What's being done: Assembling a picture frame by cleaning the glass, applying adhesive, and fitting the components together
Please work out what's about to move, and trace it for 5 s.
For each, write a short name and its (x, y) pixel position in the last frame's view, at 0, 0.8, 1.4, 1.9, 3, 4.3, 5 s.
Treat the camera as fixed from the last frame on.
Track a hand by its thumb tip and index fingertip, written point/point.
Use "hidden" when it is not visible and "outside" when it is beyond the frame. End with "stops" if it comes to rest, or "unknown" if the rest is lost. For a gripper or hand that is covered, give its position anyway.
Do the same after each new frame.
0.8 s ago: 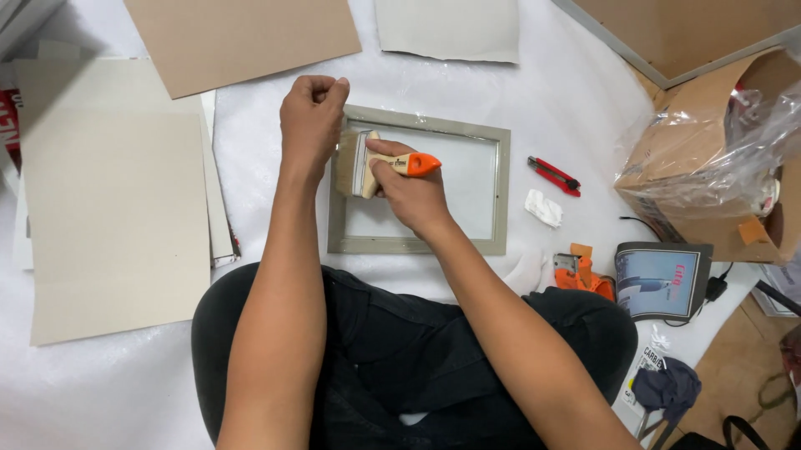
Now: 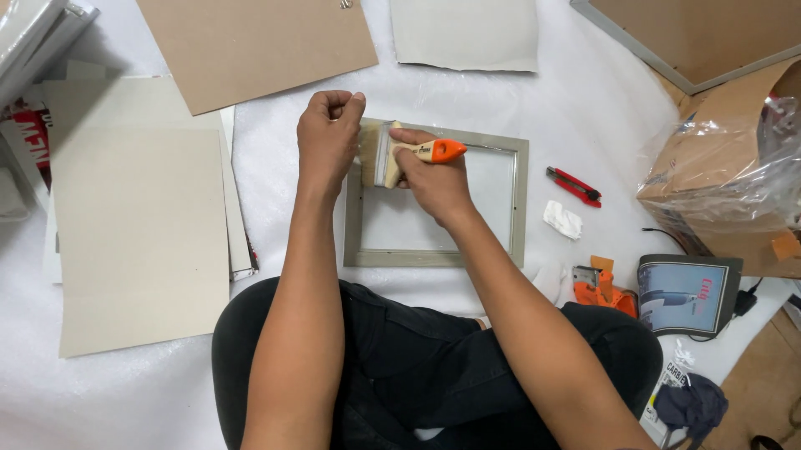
paintbrush with orange-tipped handle: (403, 155) (415, 172) (414, 165) (525, 209) (471, 177) (581, 154) (555, 147)
left hand: (358, 99)/(353, 103) (356, 99)/(351, 102) (354, 99)/(350, 103) (354, 100)/(350, 104) (356, 107)/(345, 108) (354, 114)/(336, 114) (365, 116)/(343, 112)
right hand: (397, 155)/(392, 131) (413, 165)/(429, 152) (412, 167)/(412, 140) (527, 218)/(513, 197) (477, 178)/(473, 155) (607, 155)/(591, 156) (591, 137)/(559, 141)

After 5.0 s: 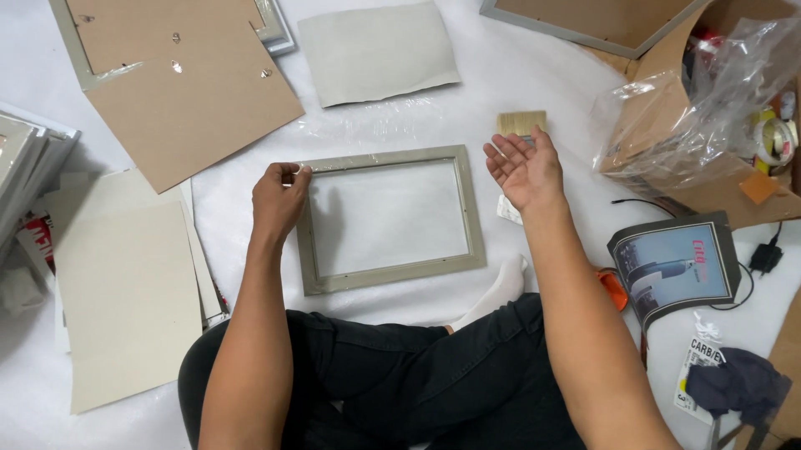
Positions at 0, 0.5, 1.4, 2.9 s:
light grey paper sheet: (378, 53) (378, 53) (395, 110) (382, 202)
left hand: (306, 172)/(295, 172) (356, 147)/(349, 134) (335, 178)/(336, 175) (355, 261)/(345, 258)
right hand: (538, 125)/(514, 137) (516, 109)/(502, 115) (521, 101)/(506, 115) (455, 227)/(450, 200)

